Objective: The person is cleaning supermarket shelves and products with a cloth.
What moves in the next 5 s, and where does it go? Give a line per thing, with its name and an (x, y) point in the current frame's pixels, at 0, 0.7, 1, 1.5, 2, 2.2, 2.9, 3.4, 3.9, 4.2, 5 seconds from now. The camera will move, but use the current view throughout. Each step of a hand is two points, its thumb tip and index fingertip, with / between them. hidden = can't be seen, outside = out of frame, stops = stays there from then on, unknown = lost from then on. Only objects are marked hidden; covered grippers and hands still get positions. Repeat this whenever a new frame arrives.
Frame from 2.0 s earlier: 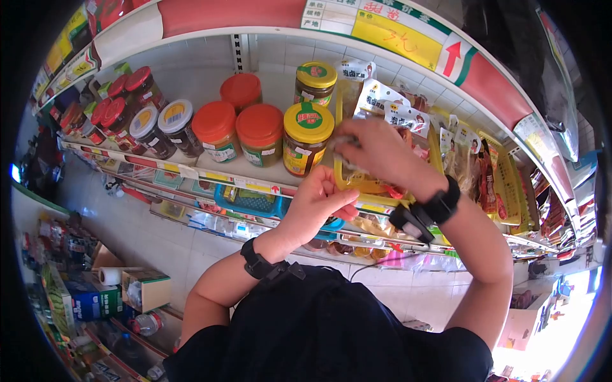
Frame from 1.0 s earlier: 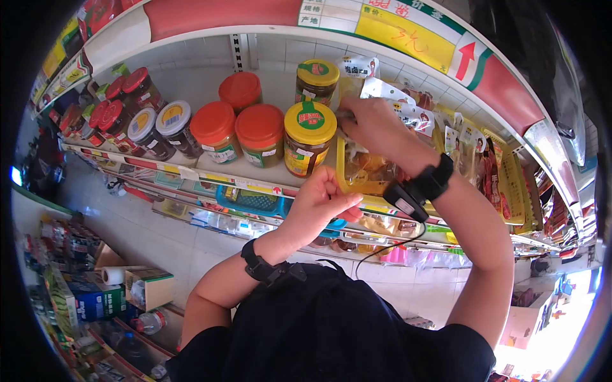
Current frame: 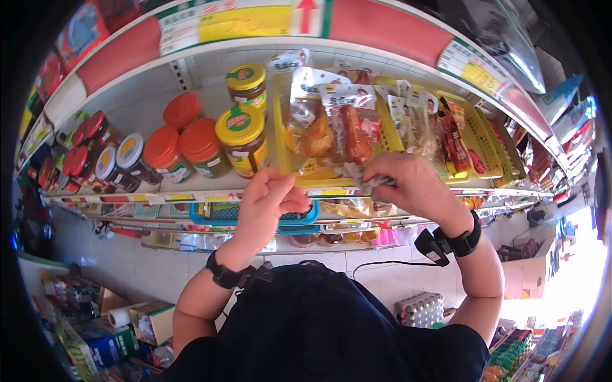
grey cleaning cloth: (369, 179) (384, 172) (379, 182) (408, 167) (315, 175) (322, 181) stops
red drumstick packet: (353, 129) (353, 129) (353, 129) (353, 129) (353, 129) (353, 129) (356, 132) (322, 126) (439, 121) (436, 133) (425, 135)
orange drumstick packet: (312, 126) (312, 126) (312, 126) (312, 126) (312, 126) (312, 126) (312, 126) (297, 118) (421, 136) (439, 148) hidden
left hand: (283, 178)/(284, 179) (330, 195)/(328, 175) (317, 192)/(314, 180) (340, 195)/(341, 175) (310, 184)/(306, 144) (316, 186)/(316, 154) stops
right hand: (379, 189)/(373, 179) (393, 189)/(392, 175) (392, 196)/(391, 183) (404, 175)/(413, 160) (370, 136)/(373, 104) (355, 128)/(363, 92) (365, 123)/(361, 107) (327, 99)/(332, 94) (474, 83)/(463, 73) (449, 107)/(452, 96) (420, 146)/(431, 110)

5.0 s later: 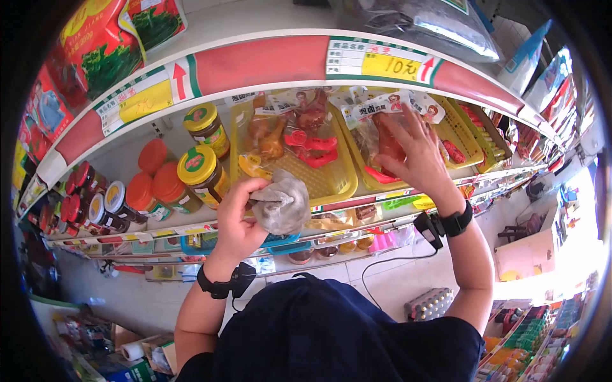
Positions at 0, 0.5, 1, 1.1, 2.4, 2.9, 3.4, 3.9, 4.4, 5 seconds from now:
dark red drumstick packet: (313, 126) (313, 126) (313, 130) (312, 129) (422, 128) (424, 133) (422, 123) stops
orange drumstick packet with yellow strip: (268, 140) (268, 140) (268, 140) (268, 140) (268, 140) (268, 140) (268, 140) (263, 140) (284, 120) (376, 117)
left hand: (277, 207)/(267, 182) (279, 209)/(269, 183) (277, 210)/(268, 185) (278, 211)/(268, 185) (280, 210)/(269, 186) (280, 207)/(268, 184) (280, 213)/(271, 191) (273, 221)/(270, 196) (269, 221)/(271, 197) (279, 219)/(273, 195)
right hand: (381, 150)/(387, 111) (376, 160)/(379, 120) (318, 152)/(294, 104) (315, 148)/(292, 108) (430, 158)/(430, 133) (420, 171)/(434, 148) (362, 153)/(362, 123) (276, 165)/(252, 129) (277, 132)/(267, 109) (396, 126)/(369, 106)

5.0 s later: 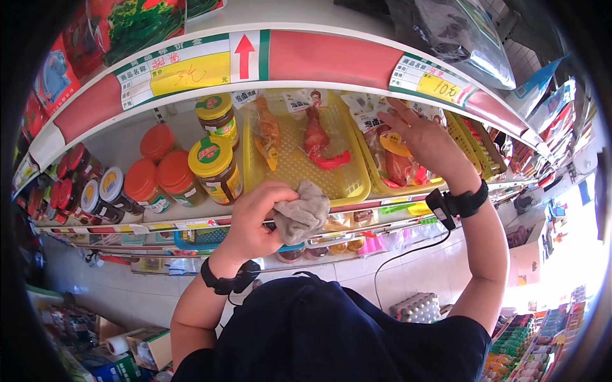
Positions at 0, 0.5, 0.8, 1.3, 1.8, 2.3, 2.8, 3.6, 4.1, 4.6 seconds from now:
grey cleaning cloth: (302, 212) (302, 212) (302, 212) (301, 214) (301, 216) (302, 215) (300, 213) (332, 212) (339, 208) (366, 249)
orange drumstick packet: (267, 130) (267, 130) (265, 130) (310, 128) (323, 133) (351, 133) (492, 174) (456, 142) stops
red drumstick packet with red strip: (317, 135) (317, 135) (317, 135) (317, 135) (296, 131) (308, 153) (467, 152) (435, 142) stops
left hand: (297, 218)/(295, 194) (297, 220)/(294, 194) (287, 221)/(293, 194) (289, 223)/(292, 197) (285, 222)/(293, 198) (296, 219)/(297, 196) (297, 216)/(292, 192) (318, 220)/(311, 196) (322, 236)/(308, 207) (263, 270)/(254, 250)
right hand: (410, 135)/(388, 114) (356, 133)/(339, 105) (261, 142)/(277, 114) (294, 123)/(293, 92) (317, 157)/(307, 97) (352, 159)/(346, 109) (481, 182)/(488, 150) (468, 158)/(476, 137) (350, 212)/(334, 195) (364, 242)/(351, 232)

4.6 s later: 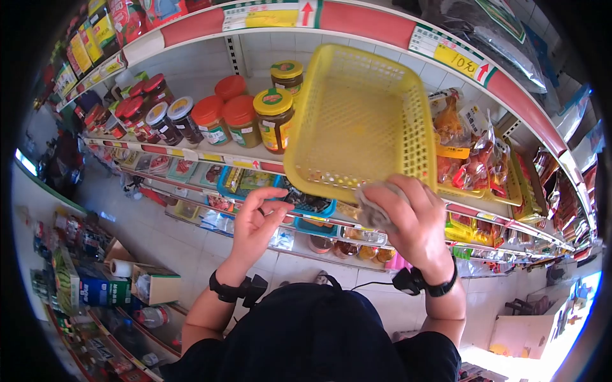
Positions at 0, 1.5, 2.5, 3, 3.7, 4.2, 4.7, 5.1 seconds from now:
grey cleaning cloth: (377, 207) (430, 280) (480, 279) (464, 292) (453, 292) (451, 290) (457, 298) (446, 299)
yellow plastic basket: (361, 127) (396, 273) (406, 279) (383, 266) (396, 265) (399, 269) (395, 260) (403, 259)
left hand: (281, 209)/(279, 188) (341, 327)/(364, 296) (363, 334)/(388, 306) (380, 315)/(370, 271) (384, 316)/(379, 272) (391, 314)/(383, 271) (391, 314)/(387, 281) (385, 319)/(392, 277)
right hand: (378, 204)/(365, 180) (418, 299)/(413, 292) (475, 277)/(491, 272) (448, 294)/(463, 290) (464, 282)/(495, 272) (446, 288)/(470, 282) (447, 295)/(463, 291) (416, 319)/(409, 319)

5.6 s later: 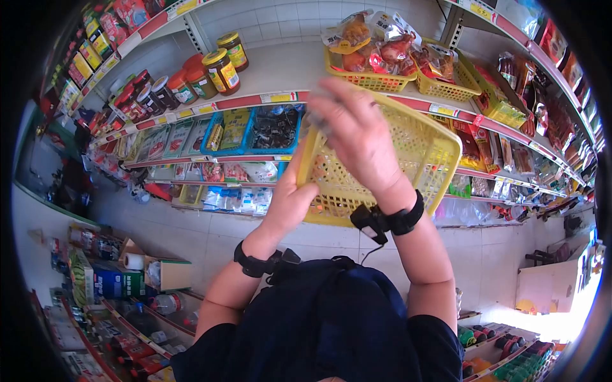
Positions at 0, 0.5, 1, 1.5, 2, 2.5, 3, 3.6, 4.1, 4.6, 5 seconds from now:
grey cleaning cloth: (318, 117) (314, 110) (290, 131) (306, 115) (424, 101) (385, 104) (362, 111) (391, 114) (326, 129) (379, 112) (309, 127)
yellow plastic basket: (378, 160) (371, 152) (368, 147) (366, 155) (342, 149) (352, 150) (368, 161) (354, 156) (370, 163) (363, 154) (363, 154)
left hand: (316, 181)/(311, 137) (314, 174)/(306, 137) (303, 181)/(300, 134) (311, 160)/(289, 117) (291, 168)/(276, 127) (300, 168)/(284, 128) (313, 171)/(301, 128) (310, 175)/(289, 130) (317, 176)/(303, 130) (323, 164)/(305, 127) (302, 147)/(293, 121)
right hand: (324, 137)/(309, 114) (308, 151)/(291, 125) (302, 170)/(274, 146) (314, 131)/(301, 93) (427, 107)/(428, 79) (385, 119)/(382, 83) (347, 143)/(339, 97) (387, 125)/(401, 104) (333, 148)/(328, 125) (373, 124)/(379, 106) (316, 151)/(307, 121)

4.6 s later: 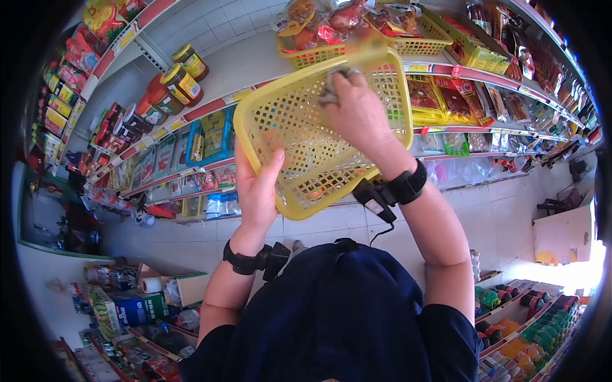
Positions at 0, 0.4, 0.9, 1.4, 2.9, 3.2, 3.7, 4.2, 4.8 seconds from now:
grey cleaning cloth: (336, 84) (260, 118) (267, 147) (262, 123) (268, 137) (274, 168) (287, 174) (274, 146) (247, 134)
yellow plastic basket: (322, 132) (324, 132) (318, 131) (333, 132) (320, 122) (305, 115) (303, 117) (295, 111) (292, 113)
left hand: (279, 153)/(255, 120) (255, 141)/(245, 117) (243, 142)/(236, 119) (254, 142)/(244, 114) (244, 124)/(239, 100) (230, 121)/(229, 101) (245, 154)/(232, 114) (239, 141)/(220, 108) (224, 141)/(221, 118)
right hand: (331, 98)/(335, 78) (273, 141)/(256, 113) (295, 166)/(276, 153) (275, 141)/(262, 106) (281, 151)/(266, 134) (295, 184)/(271, 163) (292, 185)/(285, 158) (272, 188)/(254, 153) (256, 156)/(246, 124)

